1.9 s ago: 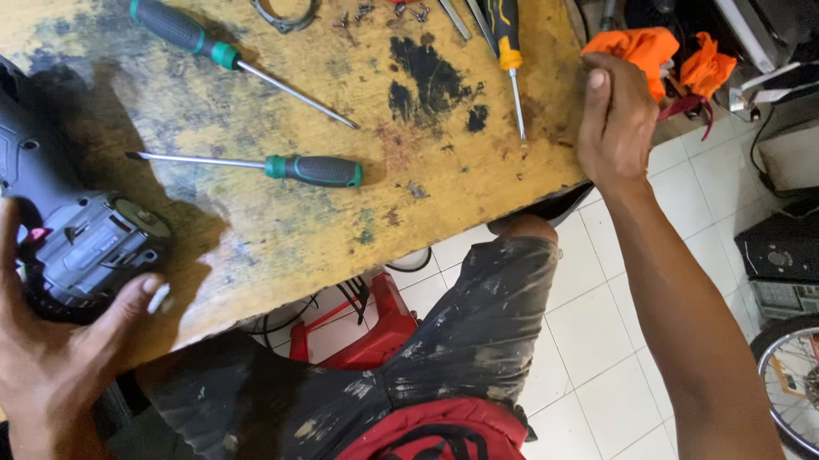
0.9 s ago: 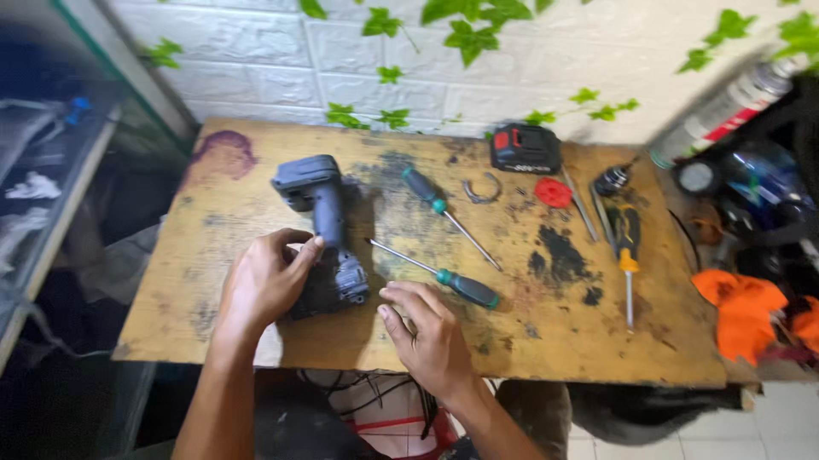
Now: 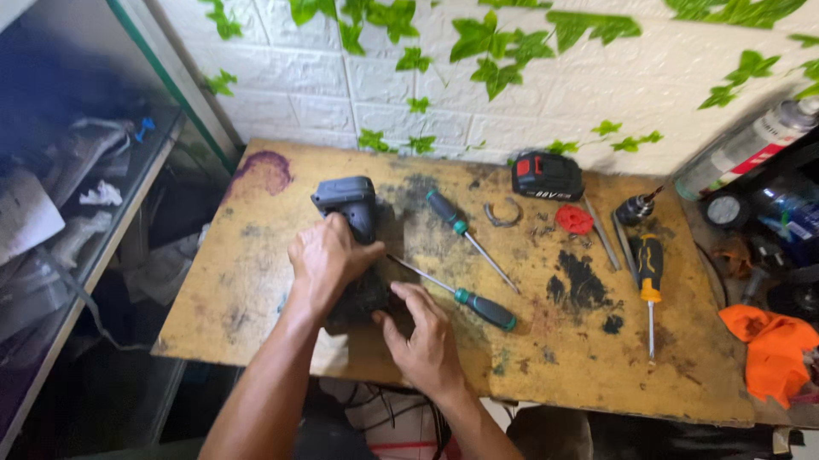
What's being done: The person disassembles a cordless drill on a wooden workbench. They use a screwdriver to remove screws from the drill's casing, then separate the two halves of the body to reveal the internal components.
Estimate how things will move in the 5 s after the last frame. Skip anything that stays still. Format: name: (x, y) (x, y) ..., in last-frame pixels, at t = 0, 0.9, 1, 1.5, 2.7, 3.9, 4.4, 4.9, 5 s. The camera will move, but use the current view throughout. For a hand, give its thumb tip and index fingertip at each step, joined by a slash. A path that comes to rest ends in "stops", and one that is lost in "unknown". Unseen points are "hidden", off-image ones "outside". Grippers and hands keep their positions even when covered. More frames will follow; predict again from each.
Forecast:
gray cordless drill body with motor: (358, 275) (351, 283) (348, 283) (346, 294) (348, 298) (360, 276) (370, 283) stops
gray drill casing half: (358, 224) (337, 244) (334, 239) (329, 227) (329, 228) (353, 215) (362, 208) stops
left hand: (382, 244)/(342, 242) (365, 325)/(317, 272) (375, 328)/(322, 269) (381, 323)/(324, 289) (374, 323)/(334, 313) (346, 314)/(373, 269) (368, 305)/(384, 282) (366, 304)/(378, 274) (369, 303)/(379, 269)
right hand: (380, 312)/(390, 284) (380, 265)/(377, 258) (379, 263)/(373, 257) (311, 237)/(347, 220) (316, 237)/(347, 224) (382, 301)/(395, 305) (386, 302)/(393, 298) (388, 296)/(391, 292) (388, 294)/(390, 290)

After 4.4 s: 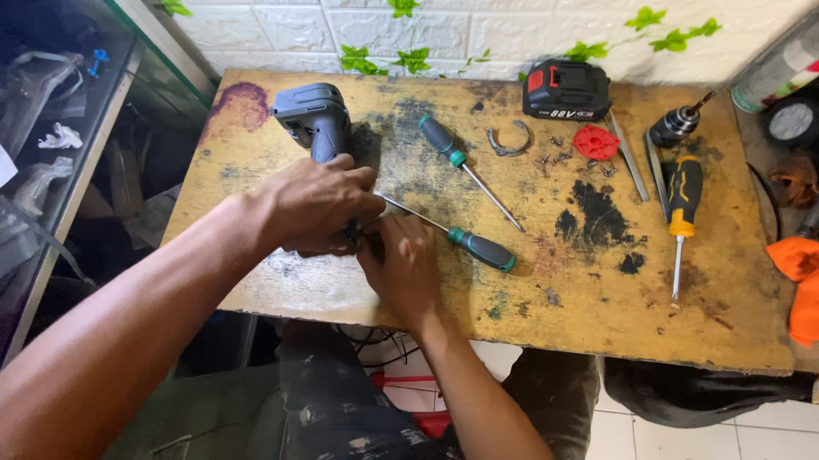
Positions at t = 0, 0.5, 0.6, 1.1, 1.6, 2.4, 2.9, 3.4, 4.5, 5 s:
gray cordless drill body with motor: (343, 224) (341, 219) (343, 218) (348, 220) (348, 216) (323, 203) (304, 185) (296, 179) (320, 198) (334, 202)
gray drill casing half: (326, 138) (316, 137) (319, 137) (319, 137) (322, 133) (322, 148) (298, 130) (288, 130) (299, 147) (309, 155)
green-handled flathead screwdriver: (456, 235) (456, 235) (456, 235) (456, 235) (456, 235) (464, 238) (456, 282) (444, 269) (435, 298) (446, 292)
left hand: (342, 248)/(358, 222) (342, 247)/(352, 213) (345, 246)/(355, 209) (345, 243)/(354, 209) (346, 241)/(352, 210) (335, 258)/(299, 161) (325, 227)/(283, 172) (318, 215)/(274, 166) (347, 236)/(300, 189) (352, 245)/(309, 194)
right hand: (361, 244)/(368, 239) (361, 237)/(365, 233) (362, 235)/(364, 231) (359, 233)/(365, 232) (356, 234)/(367, 235) (471, 255)/(472, 234) (463, 308)/(464, 273) (452, 291)/(450, 256) (434, 316)/(438, 282) (449, 304)/(450, 283)

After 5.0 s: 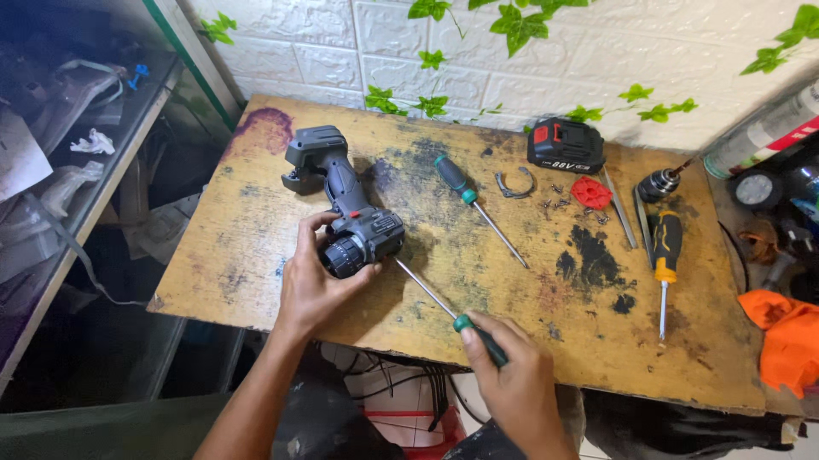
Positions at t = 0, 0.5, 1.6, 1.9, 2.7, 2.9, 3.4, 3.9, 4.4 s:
gray cordless drill body with motor: (362, 230) (354, 233) (358, 230) (352, 230) (351, 232) (347, 235) (339, 240) stops
gray drill casing half: (344, 185) (333, 188) (337, 195) (336, 193) (335, 202) (332, 191) (330, 188) (326, 177) (324, 174)
green-handled flathead screwdriver: (462, 323) (510, 284) (503, 268) stops
left hand: (376, 272)/(338, 221) (371, 275)/(331, 226) (348, 195)/(359, 196) (337, 195)/(365, 192) (329, 197)/(356, 188) (313, 198)/(324, 136) (299, 189)/(286, 165) (301, 185)/(290, 172) (298, 181)/(290, 173)
right hand: (468, 334)/(467, 314) (508, 306)/(515, 271) (503, 285)/(508, 256) (503, 286)/(509, 256) (502, 286)/(508, 254) (500, 288)/(506, 256) (316, 210)/(335, 175) (313, 197)/(342, 183) (300, 187)/(328, 177)

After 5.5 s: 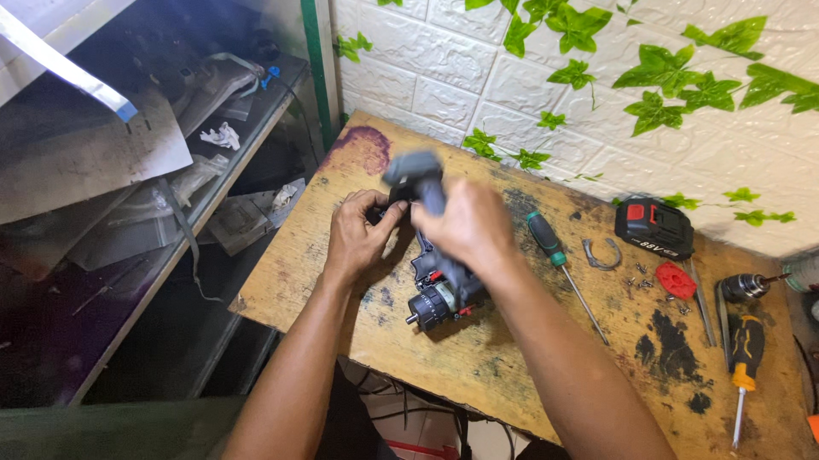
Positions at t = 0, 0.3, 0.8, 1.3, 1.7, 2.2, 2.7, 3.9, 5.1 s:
gray cordless drill body with motor: (438, 279) (440, 272) (440, 274) (433, 274) (444, 285) (439, 290) (429, 291) (457, 269) (437, 280)
gray drill casing half: (433, 198) (483, 160) (459, 160) (452, 186) stops
left hand: (404, 206)/(393, 211) (404, 208)/(395, 209) (405, 212)/(396, 206) (409, 211)/(391, 197) (400, 246)/(379, 214) (385, 328)/(351, 299) outside outside outside
right hand: (415, 210)/(441, 210) (457, 171)/(484, 170) (449, 179)/(465, 143) (435, 230)/(449, 201) (433, 330)/(459, 267) (416, 343)/(454, 271) (429, 336)/(456, 274) (459, 314)/(480, 265) (446, 324)/(470, 279)

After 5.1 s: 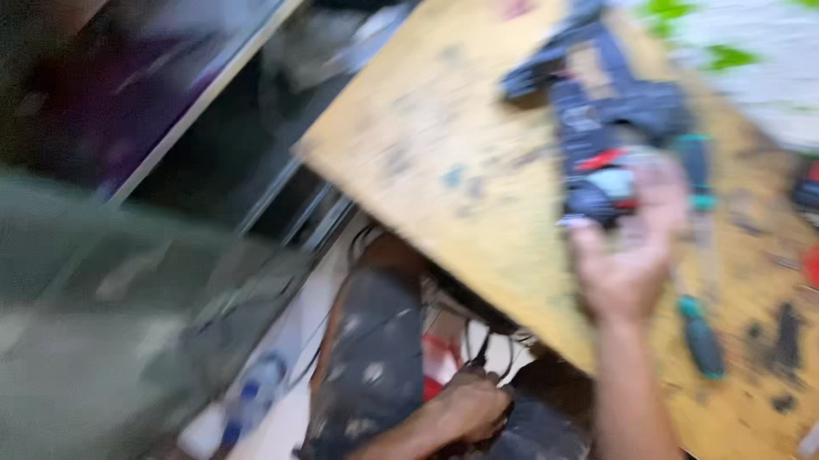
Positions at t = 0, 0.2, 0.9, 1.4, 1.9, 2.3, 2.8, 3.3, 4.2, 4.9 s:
gray cordless drill body with motor: (591, 160) (625, 151) (650, 144) (620, 155) (615, 154) (611, 157) (656, 177) (650, 166) (665, 154) (648, 146)
left hand: (503, 419)/(495, 404) (552, 426)/(560, 402) (627, 220)/(618, 160) (574, 234)/(567, 176) (576, 234)/(570, 176) (575, 233)/(564, 181) (587, 173)/(580, 114) (579, 126)/(590, 50) (615, 182)/(654, 107) (551, 104)/(542, 44)
right hand: (580, 218)/(639, 170) (644, 210)/(678, 161) (711, 186)/(725, 140) (681, 187)/(662, 155) (663, 184)/(652, 150) (659, 183)/(656, 148) (687, 238)/(716, 189) (632, 254)/(710, 169) (625, 237)/(639, 232) (678, 177)/(694, 169)

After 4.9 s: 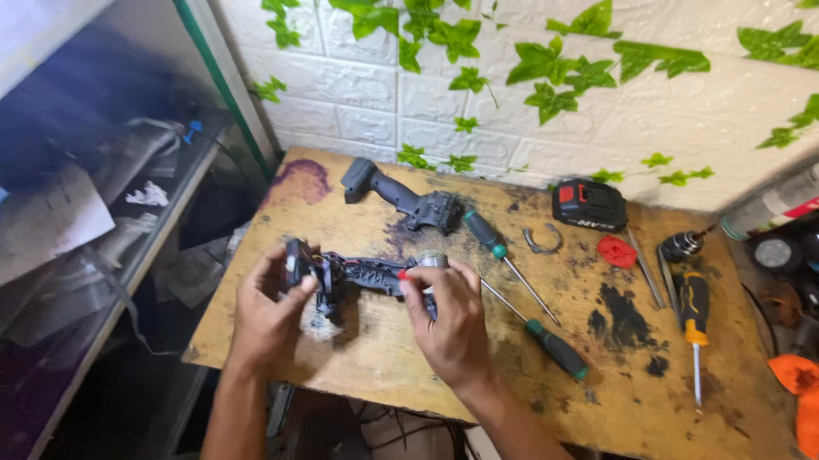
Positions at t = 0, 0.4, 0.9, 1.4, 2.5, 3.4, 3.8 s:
gray cordless drill body with motor: (381, 276) (351, 275) (377, 276) (411, 277) stops
left hand: (314, 279)/(300, 245) (340, 297)/(313, 246) (343, 310)/(328, 246) (380, 266)/(367, 210) (395, 282)/(350, 185) (395, 290)/(360, 198) (393, 294)/(360, 197)
right hand: (405, 286)/(409, 278) (354, 284)/(355, 263) (391, 250)/(389, 225) (410, 230)/(402, 204) (417, 341)/(413, 247) (419, 328)/(417, 252) (422, 337)/(414, 251)

